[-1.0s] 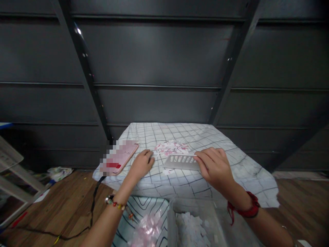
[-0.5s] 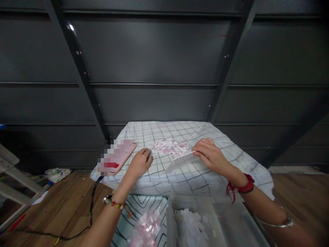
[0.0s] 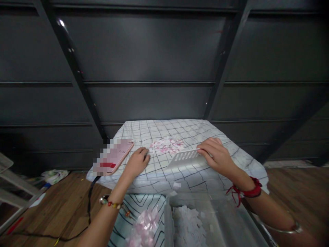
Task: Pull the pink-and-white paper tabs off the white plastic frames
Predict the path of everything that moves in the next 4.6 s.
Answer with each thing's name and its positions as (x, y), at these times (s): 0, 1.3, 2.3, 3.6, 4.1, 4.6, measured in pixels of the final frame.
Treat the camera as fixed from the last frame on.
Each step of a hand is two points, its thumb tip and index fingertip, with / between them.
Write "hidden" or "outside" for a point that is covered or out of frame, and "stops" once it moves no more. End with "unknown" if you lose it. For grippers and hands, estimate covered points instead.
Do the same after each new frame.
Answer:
white slotted plastic panel: (186, 158) (185, 139) (186, 135) (177, 140) (182, 143) (182, 145)
left hand: (149, 155)/(150, 151) (148, 155)/(149, 150) (147, 155)/(148, 150) (145, 148)/(144, 139) stops
right hand: (198, 151)/(197, 153) (197, 134)/(194, 133) (198, 132)/(197, 127) (191, 137)/(193, 130) stops

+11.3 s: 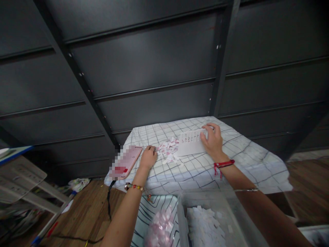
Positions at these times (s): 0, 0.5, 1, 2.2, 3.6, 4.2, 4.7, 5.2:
white slotted plastic panel: (191, 143) (192, 142) (191, 144) (193, 156) (177, 147) (180, 150) (184, 153) (187, 145)
right hand: (201, 134)/(201, 128) (202, 133)/(202, 127) (199, 134)/(199, 128) (199, 140)/(196, 133) (186, 138)/(185, 131) (189, 139)/(187, 133) (191, 139)/(189, 133) (196, 133)/(195, 128)

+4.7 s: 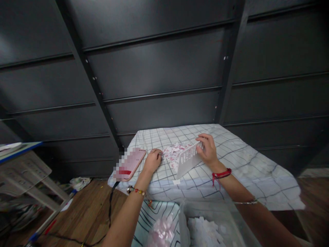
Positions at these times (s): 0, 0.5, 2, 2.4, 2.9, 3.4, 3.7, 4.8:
white slotted plastic panel: (189, 159) (193, 152) (194, 157) (195, 158) (195, 159) (198, 153) (201, 157) (211, 176)
right hand: (197, 146)/(195, 140) (201, 140)/(201, 135) (202, 144)/(200, 139) (204, 145)/(202, 140) (204, 146)/(202, 141) (206, 145)/(206, 145) (210, 146)/(210, 148) (226, 176)/(227, 176)

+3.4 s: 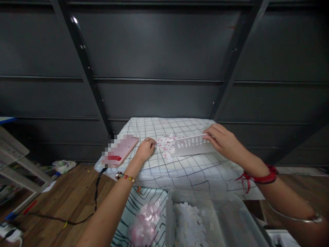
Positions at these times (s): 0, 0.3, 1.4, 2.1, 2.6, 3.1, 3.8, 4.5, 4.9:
white slotted plastic panel: (194, 145) (197, 148) (205, 168) (192, 168) (199, 160) (191, 148) (192, 148) (189, 147) (193, 149)
right hand: (203, 137)/(203, 137) (208, 138)/(208, 140) (222, 168)/(221, 168) (208, 167)/(209, 168) (213, 155)/(212, 156) (200, 139)/(200, 142) (201, 139)/(200, 142) (200, 136)/(198, 137) (204, 138)/(202, 139)

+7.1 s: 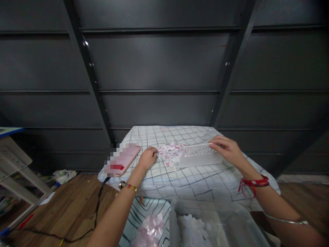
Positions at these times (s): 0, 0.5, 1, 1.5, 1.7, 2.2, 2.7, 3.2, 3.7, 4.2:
white slotted plastic panel: (200, 156) (201, 155) (203, 155) (201, 155) (201, 154) (199, 157) (200, 155) (201, 158) (202, 160) (202, 163)
right hand: (208, 146)/(208, 147) (211, 145)/(209, 146) (212, 146)/(211, 146) (211, 146)/(210, 147) (211, 146)/(211, 146) (210, 147)/(209, 148) (210, 146)/(209, 147) (211, 149)/(210, 150) (213, 150)/(212, 151) (213, 152)/(212, 154)

